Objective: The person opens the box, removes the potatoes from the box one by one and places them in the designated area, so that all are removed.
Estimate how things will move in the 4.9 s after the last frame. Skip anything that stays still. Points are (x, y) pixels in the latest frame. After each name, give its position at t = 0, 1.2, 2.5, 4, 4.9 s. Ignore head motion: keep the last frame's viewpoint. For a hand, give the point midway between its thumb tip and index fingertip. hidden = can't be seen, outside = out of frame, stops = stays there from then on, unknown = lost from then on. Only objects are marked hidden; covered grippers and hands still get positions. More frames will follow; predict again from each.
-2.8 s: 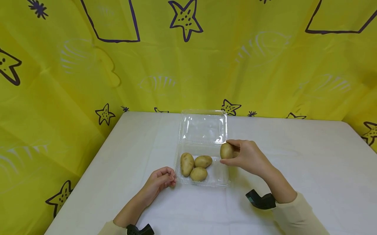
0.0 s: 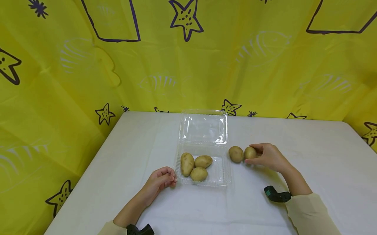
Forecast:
right hand: (250, 154) (250, 154) (238, 151) (203, 172) (200, 176)

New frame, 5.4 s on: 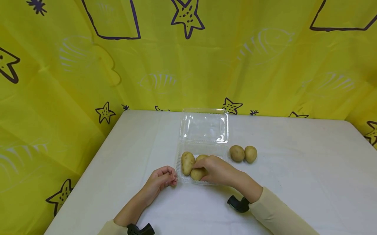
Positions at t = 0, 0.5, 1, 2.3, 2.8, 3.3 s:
pale rounded potato: (199, 174) (199, 174) (201, 169) (224, 152) (239, 146) (254, 147)
right hand: (200, 177) (200, 176) (202, 173) (226, 155) (240, 147) (256, 146)

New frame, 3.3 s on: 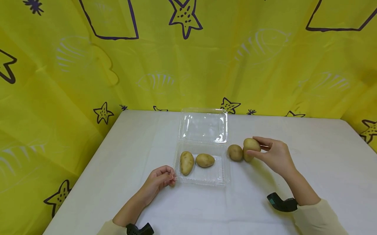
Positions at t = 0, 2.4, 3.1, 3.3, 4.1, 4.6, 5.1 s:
pale rounded potato: (252, 146) (262, 153) stops
right hand: (254, 145) (264, 152) (268, 148) (269, 144) (242, 147) (223, 154) (213, 158)

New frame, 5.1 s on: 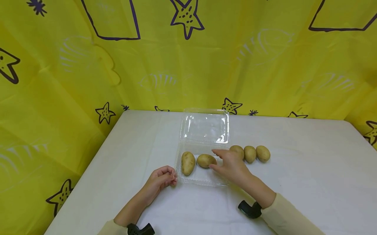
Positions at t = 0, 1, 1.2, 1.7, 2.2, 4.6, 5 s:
medium oval potato: (206, 161) (205, 161) (204, 161) (205, 162) (209, 159) (242, 169) (242, 171)
right hand: (214, 159) (207, 164) (207, 165) (207, 168) (210, 161) (244, 172) (243, 173)

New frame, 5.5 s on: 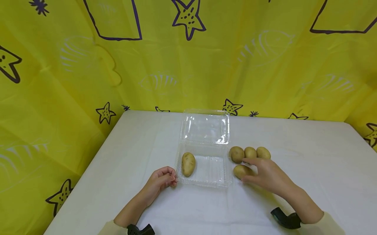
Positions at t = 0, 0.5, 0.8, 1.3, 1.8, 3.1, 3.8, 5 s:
long potato: (188, 164) (188, 164) (188, 164) (188, 164) (188, 164) (187, 164) (194, 160) (220, 159)
right hand: (245, 171) (227, 162) (215, 161) (202, 165) (194, 162) (188, 166) (194, 164) (219, 161)

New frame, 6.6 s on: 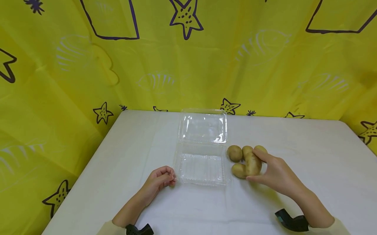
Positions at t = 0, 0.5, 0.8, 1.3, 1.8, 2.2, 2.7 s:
long potato: (253, 165) (261, 169) (262, 172) stops
right hand: (253, 165) (260, 169) (262, 172) stops

